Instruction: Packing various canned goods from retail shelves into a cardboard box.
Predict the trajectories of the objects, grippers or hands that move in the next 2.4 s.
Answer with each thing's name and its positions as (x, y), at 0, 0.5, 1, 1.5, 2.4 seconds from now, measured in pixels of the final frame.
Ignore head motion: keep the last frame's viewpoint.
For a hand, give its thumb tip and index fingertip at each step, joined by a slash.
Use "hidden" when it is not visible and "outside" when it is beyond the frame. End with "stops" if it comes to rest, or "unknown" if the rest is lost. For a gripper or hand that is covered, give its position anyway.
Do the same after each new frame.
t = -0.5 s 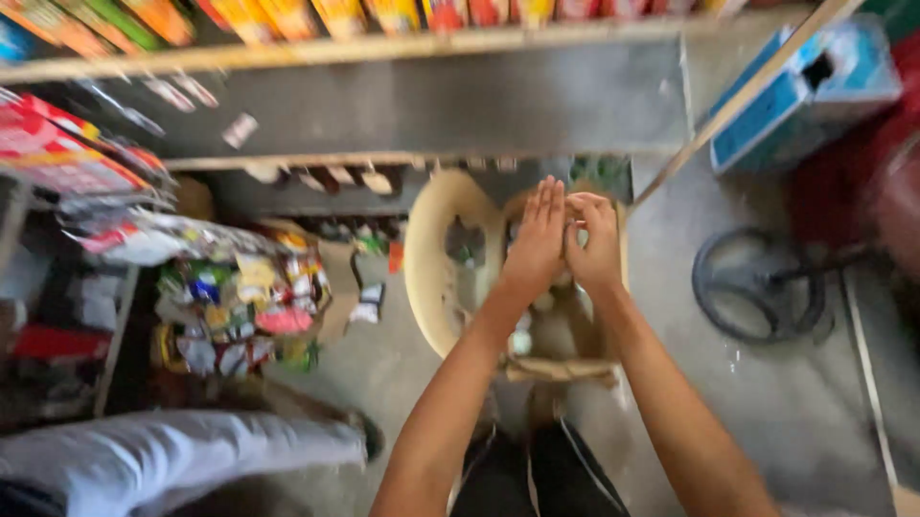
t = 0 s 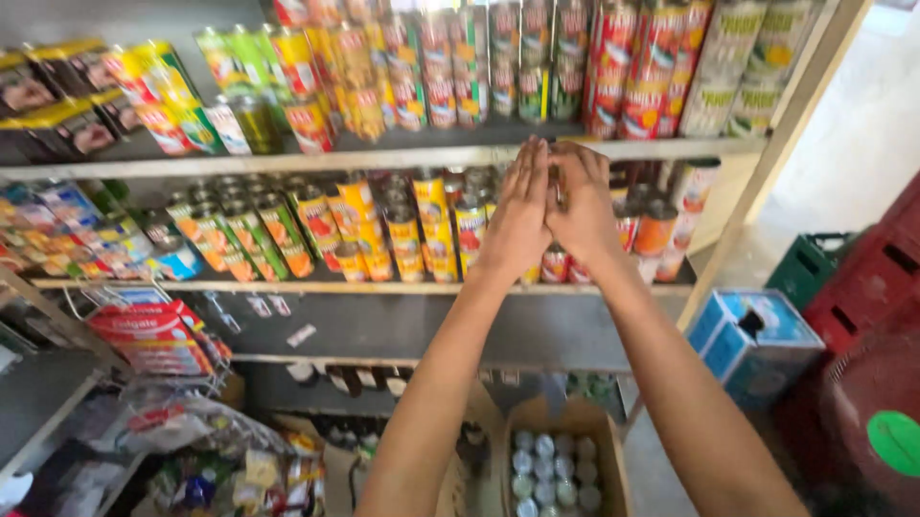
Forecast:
dark green sardine can with pull-tab lid: (533, 93) (533, 93) (513, 101) (567, 176) (573, 499)
left hand: (548, 203)/(542, 143) (515, 124)/(489, 85) (527, 121)/(474, 71) (566, 209)/(556, 155) outside/(544, 499)
right hand: (552, 184)/(549, 155) (526, 127)/(538, 74) (529, 109)/(531, 91) (566, 207)/(590, 178) (571, 511)/(579, 484)

